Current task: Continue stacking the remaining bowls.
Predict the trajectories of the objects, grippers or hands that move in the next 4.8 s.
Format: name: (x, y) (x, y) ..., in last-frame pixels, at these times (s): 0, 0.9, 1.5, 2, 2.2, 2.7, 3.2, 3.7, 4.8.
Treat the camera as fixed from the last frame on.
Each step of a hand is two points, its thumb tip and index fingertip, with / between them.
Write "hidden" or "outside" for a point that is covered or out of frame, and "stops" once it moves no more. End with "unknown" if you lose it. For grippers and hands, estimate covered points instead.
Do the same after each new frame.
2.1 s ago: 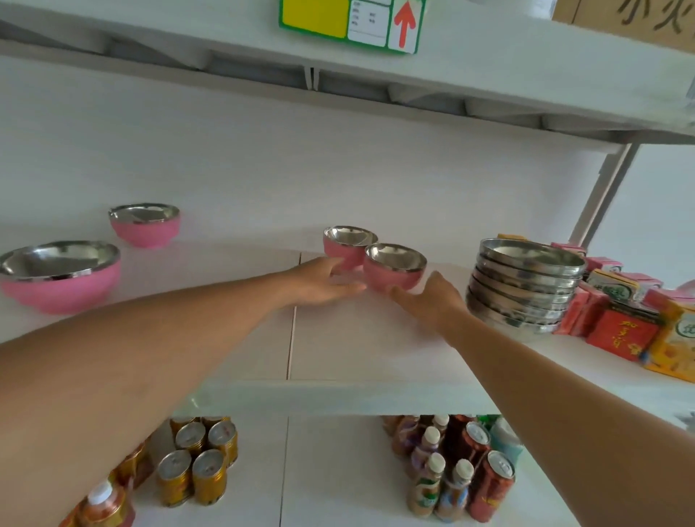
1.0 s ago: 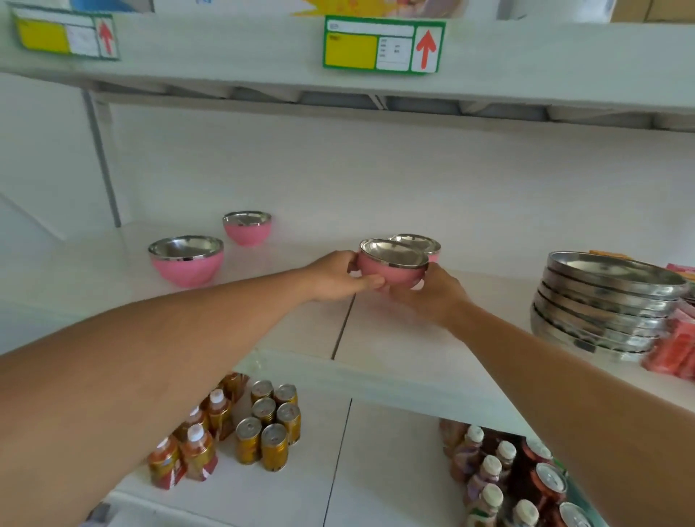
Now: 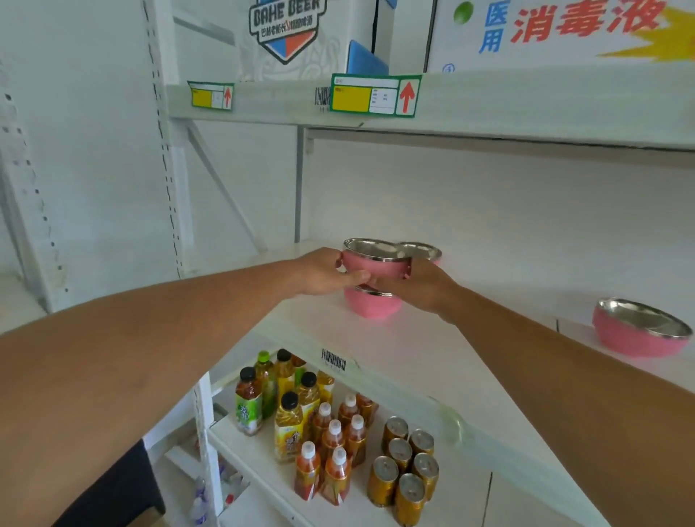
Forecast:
pink bowl with steel rim: (641, 328) (641, 328) (641, 328) (641, 328) (641, 328) (637, 327) (626, 311) (521, 261) (381, 251)
left hand: (370, 273)/(362, 265) (373, 312)/(350, 315) (528, 345)/(470, 303) (604, 349)/(536, 307) (614, 345)/(557, 307) (632, 340)/(590, 308) (620, 327)/(603, 306) (527, 273)/(507, 262) (380, 261)/(374, 257)
right hand: (365, 280)/(382, 258) (412, 328)/(455, 305) (557, 360)/(582, 331) (624, 365)/(649, 347) (660, 369)/outside (645, 353)/(692, 353) (629, 333)/(642, 324) (536, 279)/(541, 264) (383, 259)/(386, 258)

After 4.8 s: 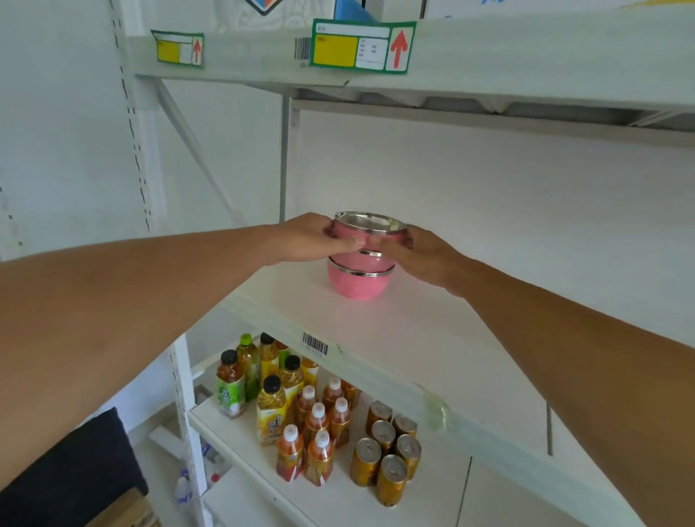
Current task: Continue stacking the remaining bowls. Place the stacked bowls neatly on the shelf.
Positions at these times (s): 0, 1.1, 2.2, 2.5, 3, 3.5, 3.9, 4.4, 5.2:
pink bowl with steel rim: (368, 231) (312, 209) stops
pink bowl with steel rim: (407, 244) (407, 244) (407, 244) (407, 244) (407, 244) (405, 234) (404, 177) (335, 168) (311, 192)
left hand: (366, 241)/(361, 237) (403, 326)/(388, 296) (451, 288)/(417, 266) (403, 271)/(384, 249) (388, 254)/(371, 237) (394, 244)/(388, 234) (390, 185)/(379, 184) (319, 173)/(315, 178) (287, 203)/(265, 201)
right hand: (370, 239)/(373, 238) (452, 313)/(469, 292) (449, 282)/(465, 269) (426, 269)/(448, 258) (414, 257)/(435, 250) (410, 250)/(423, 243) (411, 190)/(419, 188) (343, 176)/(355, 178) (329, 202)/(350, 204)

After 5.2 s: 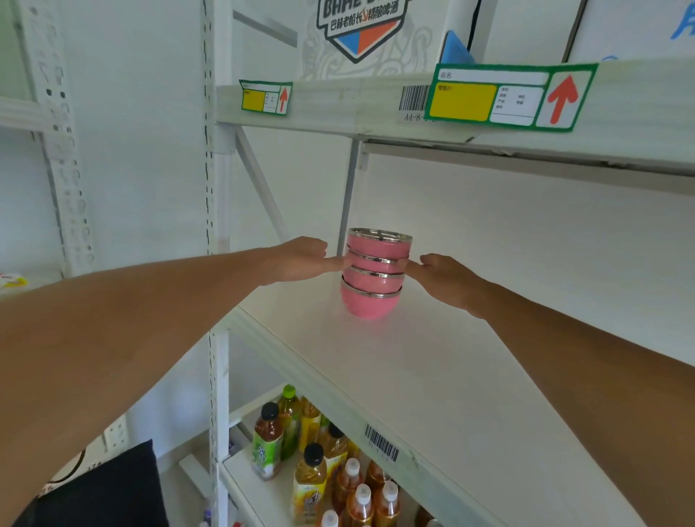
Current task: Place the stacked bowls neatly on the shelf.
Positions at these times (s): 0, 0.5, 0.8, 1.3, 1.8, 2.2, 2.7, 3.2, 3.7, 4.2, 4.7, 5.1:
pink bowl with steel rim: (374, 280) (374, 280) (374, 280) (374, 280) (374, 280) (374, 280) (374, 280) (374, 280) (390, 274) (475, 326) (652, 391) outside
pink bowl with steel rim: (377, 264) (377, 264) (377, 264) (377, 264) (377, 264) (377, 264) (377, 264) (377, 264) (395, 254) (480, 298) (666, 357) outside
pink bowl with steel rim: (379, 243) (379, 243) (379, 243) (379, 243) (379, 243) (379, 243) (379, 243) (379, 243) (400, 233) (486, 270) (682, 321) outside
pink bowl with steel rim: (369, 303) (369, 303) (369, 303) (369, 303) (369, 303) (369, 303) (369, 303) (372, 304) (388, 298) (460, 354) (623, 420) outside
left hand: (355, 256)/(327, 248) (338, 296)/(315, 283) (344, 331)/(310, 309) (372, 381)/(324, 327) (320, 368)/(292, 317) (355, 333)/(322, 299) (356, 302)/(325, 274) (357, 306)/(360, 284) (373, 301)/(375, 279) (462, 368)/(446, 329) (621, 432)/(599, 378) outside
right hand: (400, 257)/(420, 257) (411, 297)/(435, 289) (437, 333)/(454, 314) (502, 381)/(511, 344) (434, 369)/(462, 337) (427, 339)/(449, 316) (389, 310)/(416, 291) (370, 307)/(387, 289) (386, 303)/(404, 284) (479, 372)/(484, 337) (657, 451)/(668, 412) outside

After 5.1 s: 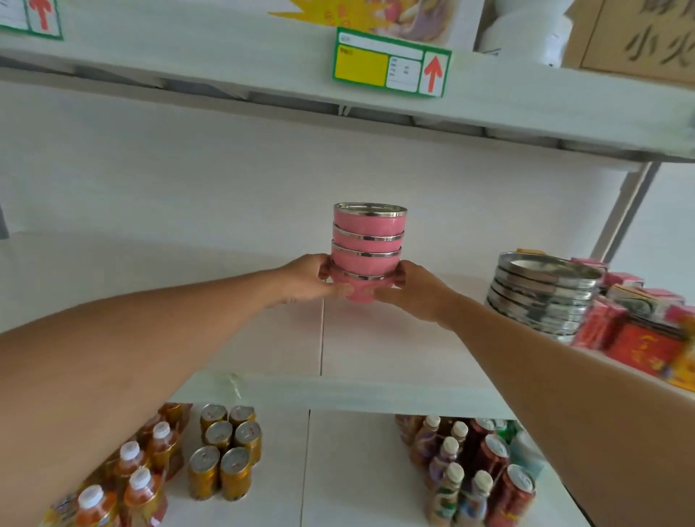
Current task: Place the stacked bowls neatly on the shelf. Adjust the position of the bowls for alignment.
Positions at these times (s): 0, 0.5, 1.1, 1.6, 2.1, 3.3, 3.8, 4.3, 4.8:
pink bowl with steel rim: (366, 262) (387, 265) stops
pink bowl with steel rim: (368, 241) (388, 247) stops
pink bowl with steel rim: (370, 219) (392, 228) stops
pink bowl with steel rim: (363, 287) (384, 287) stops
stack of steel bowls: (542, 294) (542, 294) (542, 294) (542, 294) (542, 294) (522, 303) (516, 302) (481, 295) (313, 281)
left hand: (353, 289)/(347, 269) (376, 289)/(368, 272) (372, 301)/(341, 274) (480, 357)/(425, 302) (542, 355)/(471, 306) (501, 343)/(490, 321) (501, 338)/(485, 315) (463, 340)/(448, 312) (293, 337)/(278, 306)
right hand: (369, 293)/(376, 276) (388, 292)/(396, 279) (408, 312)/(436, 284) (528, 382)/(537, 340) (595, 367)/(588, 345) (541, 358)/(537, 323) (530, 358)/(531, 330) (498, 357)/(496, 328) (335, 353)/(339, 310)

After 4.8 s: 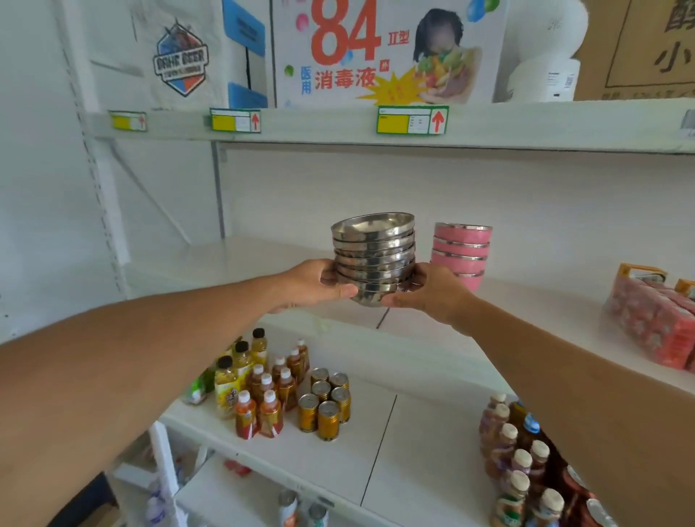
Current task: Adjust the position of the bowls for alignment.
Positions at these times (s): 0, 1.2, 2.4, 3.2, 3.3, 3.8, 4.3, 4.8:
stack of steel bowls: (374, 258) (249, 228) stops
left hand: (356, 291)/(354, 275) (237, 250)/(238, 242) (233, 243)/(235, 232) (228, 240)/(220, 232) (230, 243)/(221, 236) (289, 245)/(289, 240) (369, 265)/(365, 255) (440, 282)/(419, 268)
right hand: (381, 304)/(395, 284) (257, 256)/(266, 244) (248, 244)/(266, 241) (258, 239)/(282, 233) (259, 241)/(282, 235) (297, 250)/(326, 242) (404, 283)/(424, 278) (508, 294)/(532, 286)

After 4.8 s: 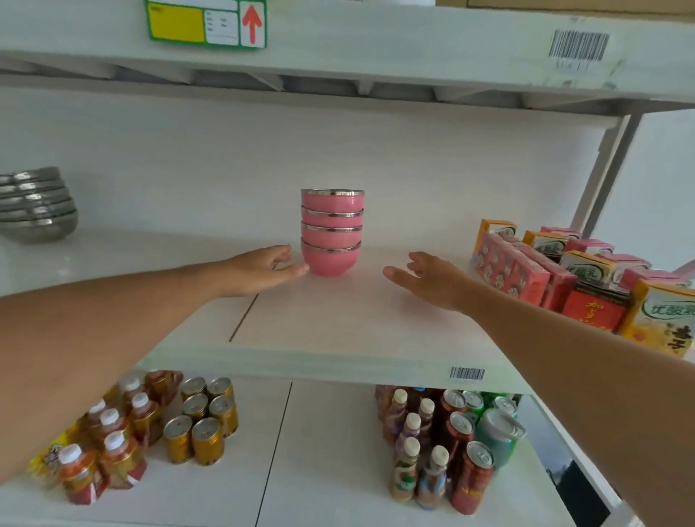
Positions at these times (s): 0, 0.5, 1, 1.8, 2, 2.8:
pink bowl with steel rim: (331, 237) (333, 240) (325, 200) (84, 233) (58, 244) (98, 242)
pink bowl with steel rim: (332, 219) (334, 222) (325, 180) (78, 204) (48, 216) (92, 221)
pink bowl with steel rim: (332, 201) (334, 202) (326, 157) (67, 170) (33, 183) (84, 197)
pink bowl with steel rim: (330, 261) (331, 262) (324, 226) (92, 267) (67, 278) (102, 268)
left hand: (308, 265)/(289, 246) (312, 258)/(310, 240) (308, 227)/(305, 212) (57, 274)/(68, 242) (26, 285)/(40, 253) (74, 263)/(71, 245)
right hand: (385, 267)/(408, 253) (340, 262)/(356, 246) (333, 227)/(332, 212) (97, 270)/(104, 245) (65, 278)/(76, 255) (98, 261)/(114, 242)

